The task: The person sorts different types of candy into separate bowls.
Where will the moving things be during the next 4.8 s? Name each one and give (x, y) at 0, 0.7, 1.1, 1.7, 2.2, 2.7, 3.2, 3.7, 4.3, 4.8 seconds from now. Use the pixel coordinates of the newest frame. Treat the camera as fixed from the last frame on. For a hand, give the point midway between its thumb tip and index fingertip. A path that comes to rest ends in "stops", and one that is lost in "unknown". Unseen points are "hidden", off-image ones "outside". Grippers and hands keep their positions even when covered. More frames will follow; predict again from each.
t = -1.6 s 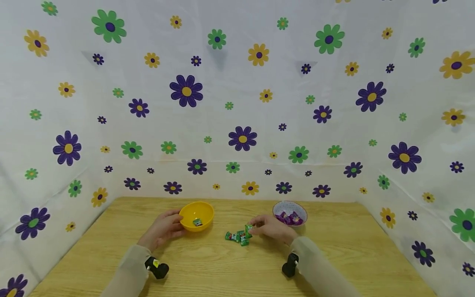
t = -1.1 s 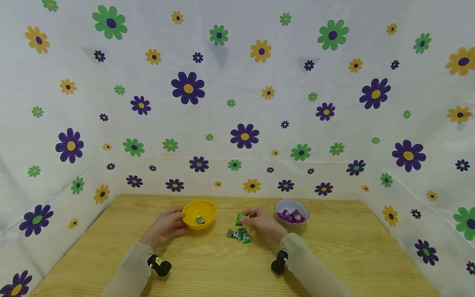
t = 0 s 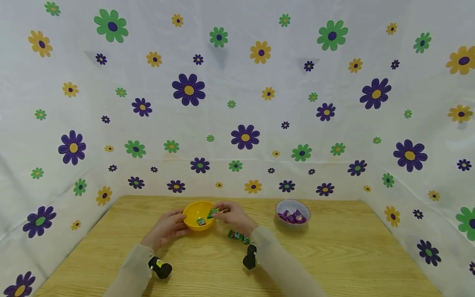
green wrapped candy: (212, 213) (204, 220) stops
green wrapped candy: (245, 239) (245, 239) (245, 239) (245, 239) (245, 239) (246, 237) (247, 235) (247, 230) (240, 225) (230, 219)
right hand: (208, 208) (212, 210) (224, 210) (236, 222) (237, 227) (238, 229) (239, 225) (239, 220) (233, 216) (224, 210)

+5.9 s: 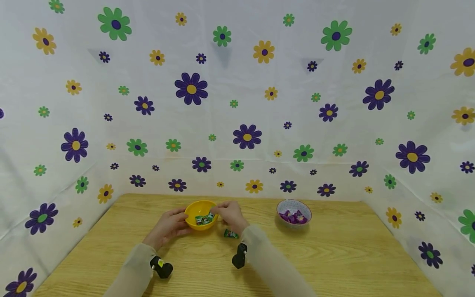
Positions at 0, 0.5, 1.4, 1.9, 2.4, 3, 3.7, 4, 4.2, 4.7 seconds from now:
green wrapped candy: (231, 234) (231, 234) (231, 234) (234, 236) (233, 238) (233, 238) (232, 239) (232, 236) (231, 235) (222, 221)
right hand: (207, 205) (210, 205) (221, 221) (222, 225) (223, 226) (227, 225) (228, 230) (229, 229) (228, 227) (218, 217)

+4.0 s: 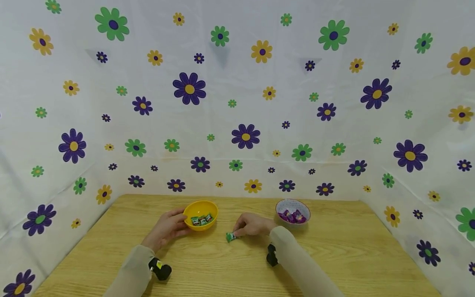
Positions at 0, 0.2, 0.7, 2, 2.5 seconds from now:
green wrapped candy: (231, 236) (230, 235) (221, 221) (204, 220) (206, 218)
right hand: (228, 229) (227, 227) (217, 217) (202, 212) (210, 203)

